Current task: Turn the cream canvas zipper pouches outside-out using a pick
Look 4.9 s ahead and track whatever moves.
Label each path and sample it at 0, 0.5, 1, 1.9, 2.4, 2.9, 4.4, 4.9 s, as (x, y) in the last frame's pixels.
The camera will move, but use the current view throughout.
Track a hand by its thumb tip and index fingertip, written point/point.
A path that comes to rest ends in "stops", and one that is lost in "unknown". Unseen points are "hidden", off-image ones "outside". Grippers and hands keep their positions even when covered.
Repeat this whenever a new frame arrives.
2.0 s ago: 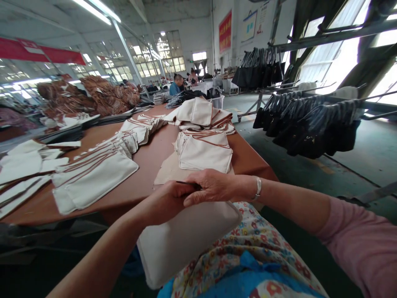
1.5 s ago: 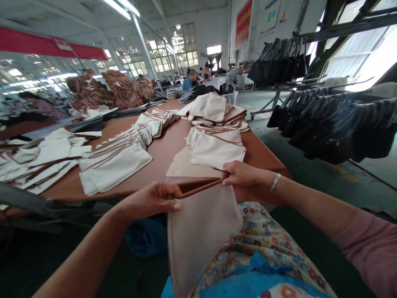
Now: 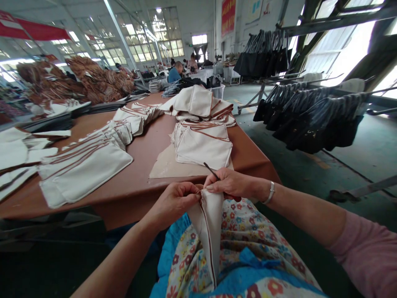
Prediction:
thin dark metal pick: (212, 171) (212, 172) (216, 175) (224, 180) (205, 172) hidden (213, 140) (206, 142)
cream canvas zipper pouch: (208, 228) (210, 231) (209, 233) (214, 236) (206, 212) (174, 98) (199, 93) (199, 93)
cream canvas zipper pouch: (203, 150) (203, 150) (203, 150) (203, 150) (203, 150) (203, 150) (204, 158) (200, 177)
left hand: (202, 197)/(201, 201) (202, 195)/(204, 204) (207, 192)/(208, 203) (202, 193)/(204, 209) (194, 192)/(197, 192) (153, 160)/(148, 153) (212, 163)/(209, 163) unknown
right hand: (206, 191)/(207, 195) (207, 195)/(205, 196) (211, 200)/(206, 203) (211, 199)/(219, 204) (203, 200)/(202, 190) (194, 88)/(196, 91) (208, 146)/(208, 147) (203, 149)/(203, 148)

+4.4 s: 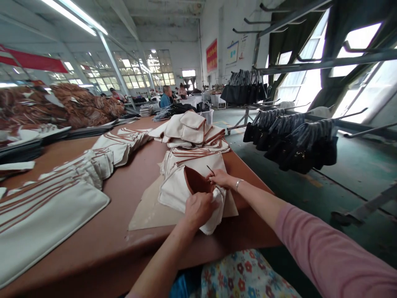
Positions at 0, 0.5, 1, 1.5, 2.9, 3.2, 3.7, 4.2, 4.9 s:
thin dark metal pick: (211, 171) (205, 178) (193, 292) (215, 268) outside outside outside outside (226, 259)
cream canvas zipper pouch: (203, 197) (204, 240) outside outside outside outside outside outside outside
right hand: (206, 180)/(206, 180) (202, 186)/(202, 184) outside outside outside outside outside outside outside

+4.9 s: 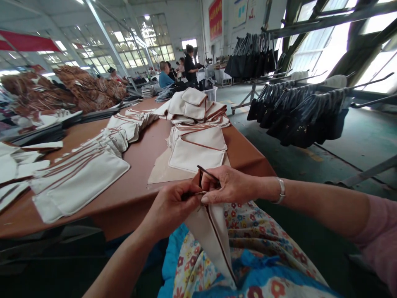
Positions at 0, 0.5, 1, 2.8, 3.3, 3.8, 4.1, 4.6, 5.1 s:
thin dark metal pick: (208, 174) (214, 178) (220, 185) (215, 167) (203, 179) (214, 175) (210, 174) (223, 178) (223, 173)
cream canvas zipper pouch: (211, 232) (213, 234) (218, 235) (190, 233) (201, 238) (207, 228) (211, 229) (216, 227) (214, 228)
left hand: (203, 197)/(205, 200) (204, 199)/(199, 200) (209, 197)/(201, 211) (166, 233)/(173, 220) (207, 216)/(201, 210) (204, 198)/(205, 203) (207, 195)/(208, 202) (206, 186)/(209, 196) (212, 195)/(208, 205)
right hand: (204, 204)/(208, 194) (212, 198)/(209, 201) (214, 200)/(216, 203) (214, 188)/(213, 185) (202, 211)/(201, 199) (206, 194)/(210, 197) (206, 198)/(209, 193) (212, 192)/(212, 195) (215, 188)/(216, 193)

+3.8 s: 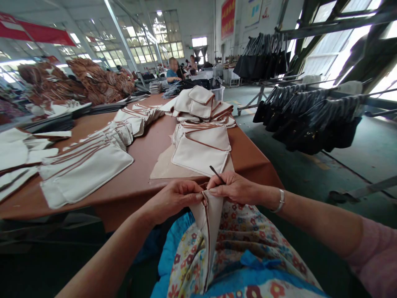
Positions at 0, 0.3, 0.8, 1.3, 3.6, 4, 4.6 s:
thin dark metal pick: (217, 175) (214, 174) (226, 179) (226, 174) (208, 150) (194, 131) (196, 152)
cream canvas zipper pouch: (207, 228) (209, 230) (214, 228) (213, 229) (189, 98) stops
cream canvas zipper pouch: (200, 156) (200, 156) (200, 156) (200, 156) (191, 166) (196, 169) (183, 180)
left hand: (206, 197)/(206, 202) (208, 194)/(209, 202) (208, 185)/(211, 196) (214, 195)/(210, 205) (203, 165)/(207, 157) (200, 167)/(197, 172) (182, 179)/(179, 182)
right hand: (208, 193)/(212, 197) (207, 198)/(211, 193) (214, 192)/(215, 195) (218, 188)/(218, 194) (211, 164)/(212, 162) (191, 140)/(189, 137) (189, 167)/(177, 160)

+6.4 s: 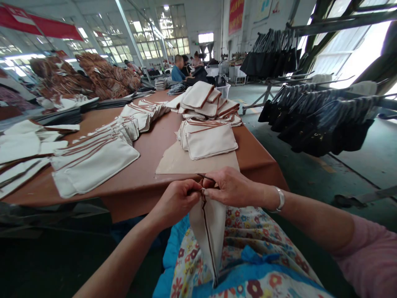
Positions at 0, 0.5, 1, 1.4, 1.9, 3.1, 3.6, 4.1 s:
thin dark metal pick: (207, 178) (208, 176) (209, 171) (207, 177) (220, 221) (224, 160) (217, 161) (210, 163)
cream canvas zipper pouch: (208, 232) (210, 228) (211, 228) (211, 229) (214, 236) (213, 215) (212, 202) (211, 190)
left hand: (200, 195)/(205, 198) (201, 191)/(204, 197) (202, 187)/(201, 196) (207, 195)/(202, 200) (209, 194)/(204, 203) unknown
right hand: (207, 192)/(208, 192) (210, 187)/(209, 190) (206, 190)/(206, 193) (206, 191)/(206, 193) (215, 204)/(208, 201) (217, 175)/(215, 180) unknown

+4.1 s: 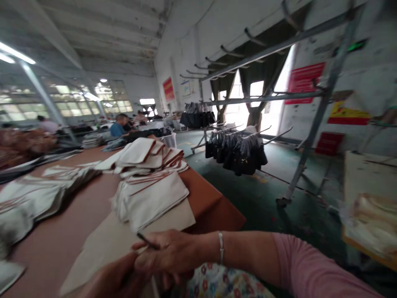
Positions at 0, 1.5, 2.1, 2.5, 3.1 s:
thin dark metal pick: (148, 242) (158, 240) (164, 248) stops
cream canvas zipper pouch: (151, 287) outside outside outside outside
left hand: (170, 245)/(169, 248) (152, 277)/outside (154, 295)/outside (154, 291)/outside (149, 297)/outside
right hand: (135, 285)/(131, 264) (155, 281)/(157, 279) (153, 287)/(151, 292) outside outside

